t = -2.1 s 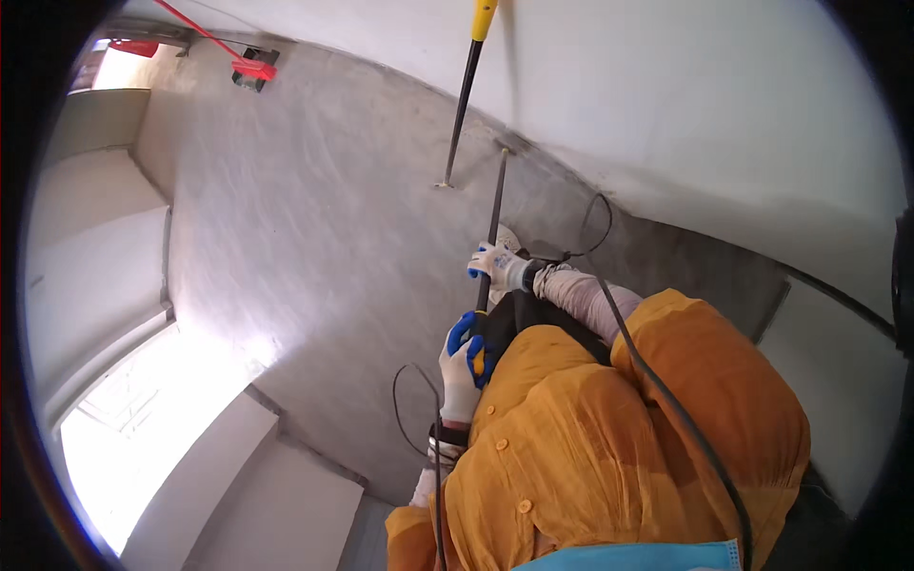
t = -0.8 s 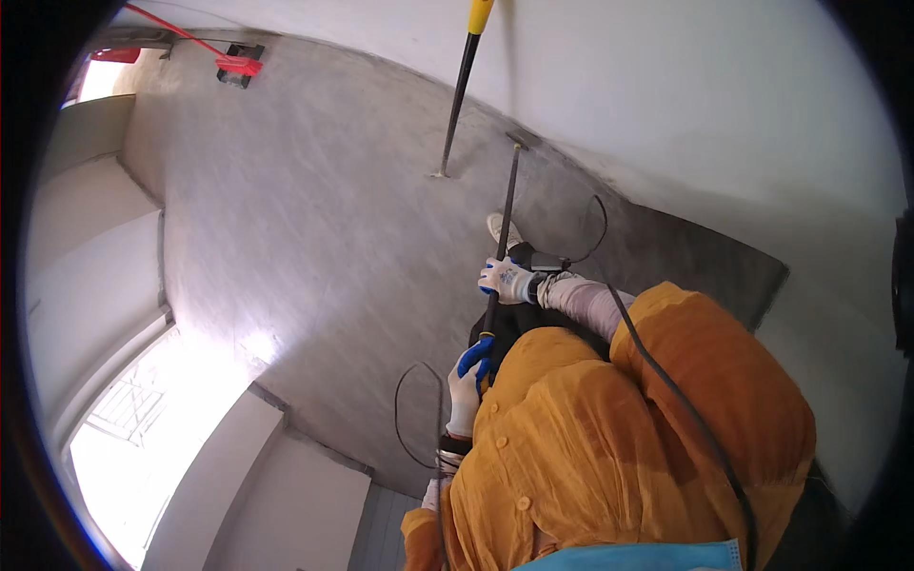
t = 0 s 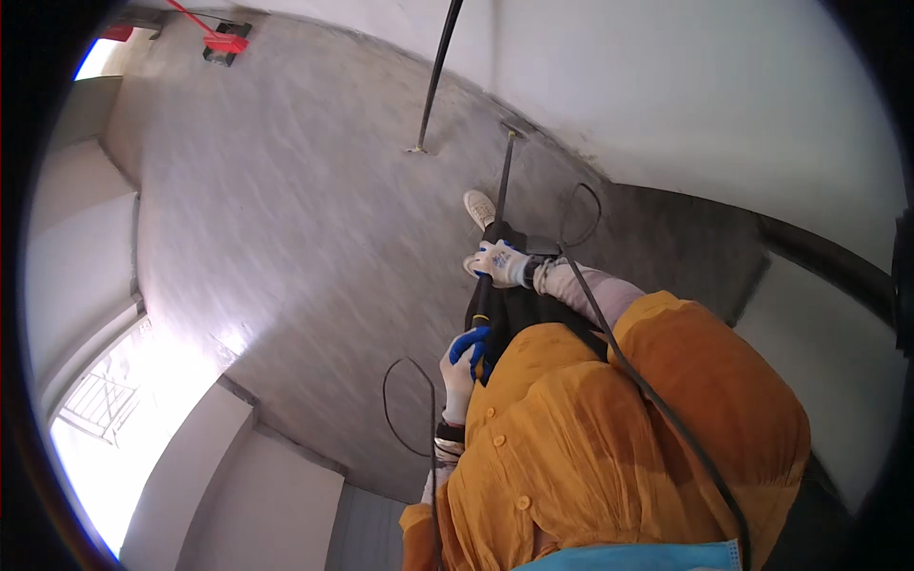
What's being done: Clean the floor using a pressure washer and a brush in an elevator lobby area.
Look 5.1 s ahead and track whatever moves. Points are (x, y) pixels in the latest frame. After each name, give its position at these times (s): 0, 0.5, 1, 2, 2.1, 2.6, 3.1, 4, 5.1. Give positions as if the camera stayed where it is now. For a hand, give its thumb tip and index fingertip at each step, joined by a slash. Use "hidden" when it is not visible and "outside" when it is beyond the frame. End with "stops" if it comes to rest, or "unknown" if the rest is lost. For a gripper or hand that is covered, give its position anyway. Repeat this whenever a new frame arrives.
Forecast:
long floor scraper with yellow grip: (496, 237) (495, 240) (498, 225) (500, 247) (500, 244) (505, 257) (511, 263) (524, 257) (544, 252)
right hand: (489, 278)/(481, 270) (489, 277)/(485, 271) (484, 265)/(484, 262) (490, 291)/(483, 284) (489, 286)/(484, 279) (498, 296)/(492, 291) (500, 298)/(499, 292) (517, 298)/(515, 295) (534, 292)/(528, 289)

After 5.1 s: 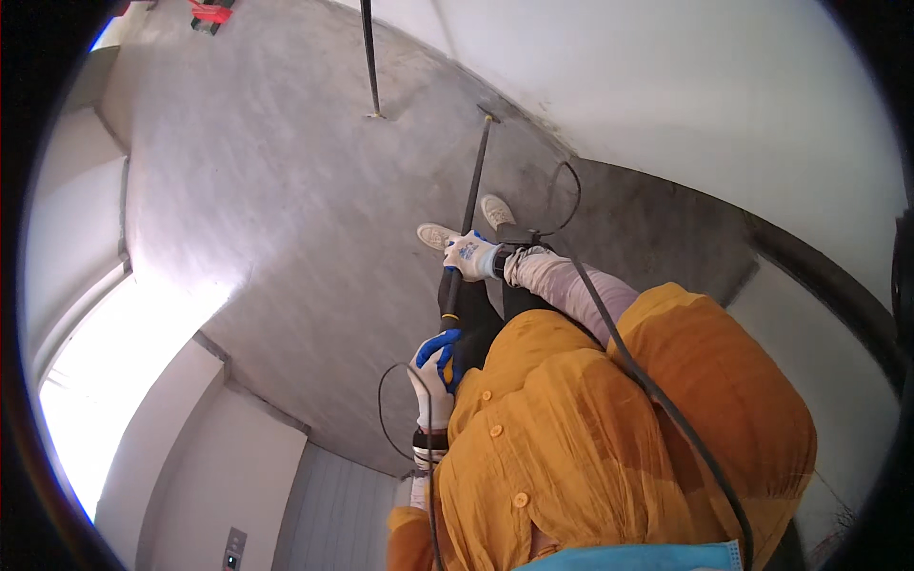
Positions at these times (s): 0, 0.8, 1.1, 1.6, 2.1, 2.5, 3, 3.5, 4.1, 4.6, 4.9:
long floor scraper with yellow grip: (467, 228) (465, 236) (453, 230) (416, 230) (363, 212) (312, 202) (226, 243) (213, 244) (156, 274) (150, 326) (144, 329)
long floor scraper with yellow grip: (368, 34) (368, 34) (368, 34) (368, 34) (368, 34) (368, 34) (393, 8) (387, 78) (377, 95) (245, 81) (169, 93)
left hand: (446, 348)/(452, 336) (445, 357)/(451, 342) (441, 355)/(448, 341) (422, 334)/(424, 325) (360, 264)/(360, 255) (302, 233)/(308, 223) (208, 293)/(222, 278) (194, 277)/(206, 267) (150, 320)/(158, 307) (158, 346)/(161, 338) (148, 356)/(151, 349)
right hand: (464, 269)/(459, 266) (458, 265)/(449, 256) (450, 279)/(449, 277) (424, 269)/(419, 268) (379, 213)/(365, 209) (461, 35)/(479, 16) outside (388, 59)/(393, 59) (393, 74)/(397, 76) (264, 55)/(270, 55) (179, 76)/(185, 76)

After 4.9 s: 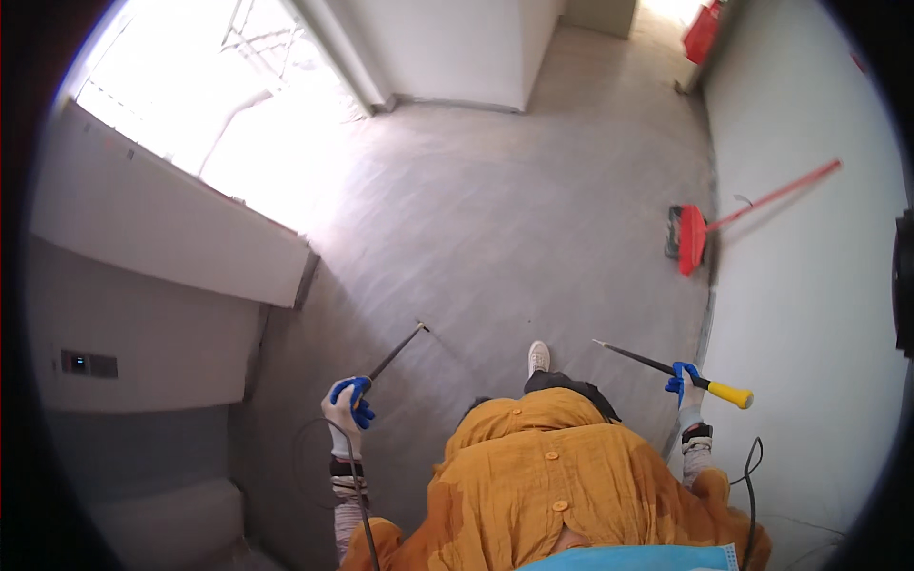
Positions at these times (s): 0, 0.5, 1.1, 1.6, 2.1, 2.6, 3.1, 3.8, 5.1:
long floor scraper with yellow grip: (386, 364) (386, 300) (385, 181) (366, 215) (344, 231) (331, 260) (315, 260) (302, 249) (315, 270)
long floor scraper with yellow grip: (671, 371) (623, 179) (557, 68) (457, 66) (358, 112) (289, 186) (251, 223) (242, 231) (257, 268)
left hand: (352, 385)/(362, 383) (325, 317)/(337, 320) (342, 189)/(353, 196) (339, 246)/(345, 246) (324, 269)/(332, 266) (323, 293)/(328, 292) (304, 283)/(310, 281) (286, 267)/(293, 267) (321, 279)/(328, 275)
right hand: (680, 367)/(677, 366) (634, 184)/(630, 187) (575, 83)/(572, 88) (470, 83)/(468, 85) (369, 124)/(370, 127) (295, 199)/(301, 197) (251, 233)/(257, 230) (239, 234)/(237, 232) (248, 272)/(252, 269)

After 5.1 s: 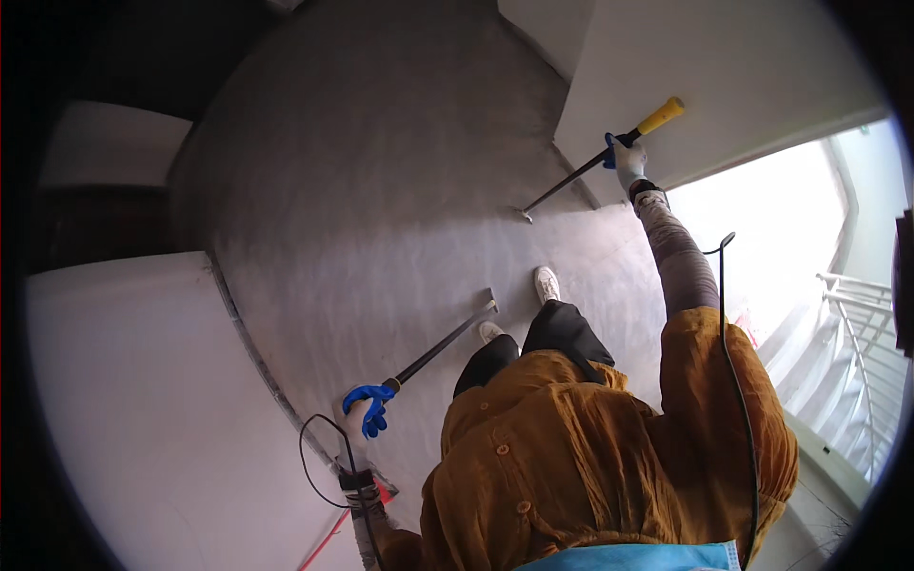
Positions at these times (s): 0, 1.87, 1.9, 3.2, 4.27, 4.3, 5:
long floor scraper with yellow grip: (431, 354) (391, 259) (398, 251) (430, 132) (437, 77) (423, 57) (418, 74)
long floor scraper with yellow grip: (600, 158) (596, 182) stops
left hand: (370, 398)/(382, 396) (339, 350)/(339, 338) (341, 337)/(342, 327) (372, 175)/(379, 149) (382, 88)/(382, 93) (374, 86)/(375, 91) (355, 77)/(364, 84)
right hand: (608, 135)/(613, 141) (388, 302)/(382, 290) (393, 289)/(388, 278) (416, 171)/(411, 152) (442, 102)/(453, 84) (438, 99)/(450, 87) (435, 89)/(432, 95)

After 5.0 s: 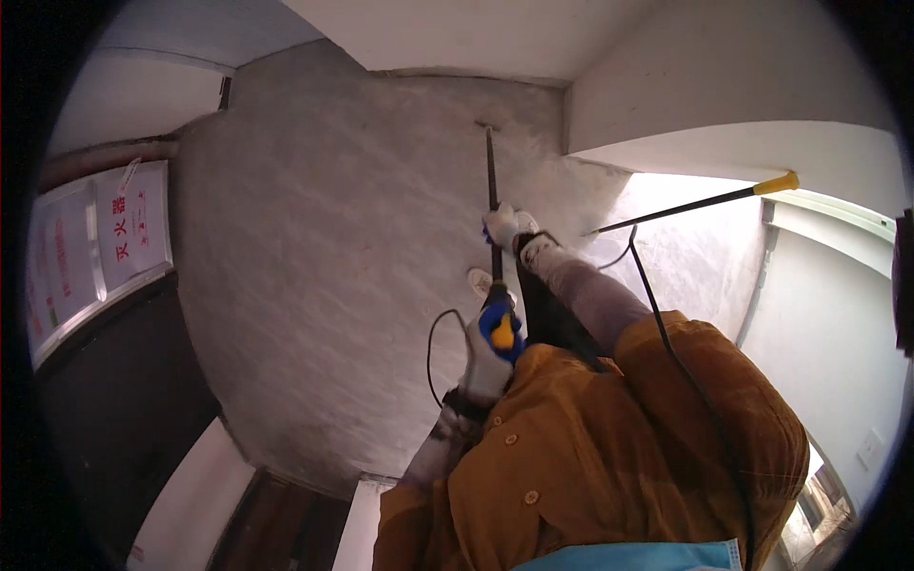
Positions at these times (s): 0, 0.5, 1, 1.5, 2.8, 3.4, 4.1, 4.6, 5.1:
long floor scraper with yellow grip: (494, 228) (509, 201) (513, 204) (528, 211) (567, 194) (566, 186) (547, 199) (508, 218) (527, 232)
left hand: (504, 310)/(510, 305) (534, 293)/(533, 277) (527, 312)/(524, 297) (541, 307)/(539, 293) (581, 264)/(585, 269) (585, 258)/(589, 261) (564, 288)/(569, 285) (484, 334)/(463, 313) (506, 317)/(508, 290)
right hand: (489, 214)/(490, 221) (495, 204)/(502, 204) (505, 202)/(508, 206) (512, 211)/(516, 212) (550, 192)/(549, 194) (549, 185)/(554, 185) (533, 199)/(542, 196) (500, 218)/(500, 220) (516, 221)/(512, 229)

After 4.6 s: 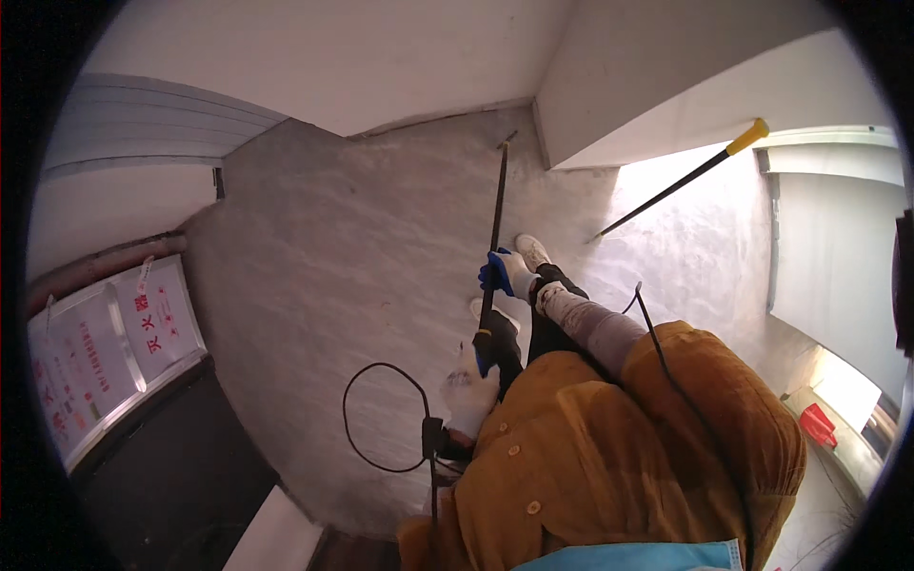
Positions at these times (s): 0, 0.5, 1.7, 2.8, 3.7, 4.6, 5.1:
long floor scraper with yellow grip: (493, 254) (510, 264) (534, 220) (528, 181) (512, 206) (494, 296) (519, 337)
left hand: (494, 369)/(471, 354) (506, 350)/(501, 325) (546, 278)/(542, 257) (539, 259)/(538, 246) (532, 281)/(531, 274) (486, 396)/(492, 373) (513, 432)/(525, 411)
right hand: (489, 255)/(489, 257) (503, 254)/(501, 263) (532, 227)/(528, 232) (520, 219)/(522, 217) (512, 237)/(512, 234) (487, 278)/(487, 270) (511, 319)/(512, 320)

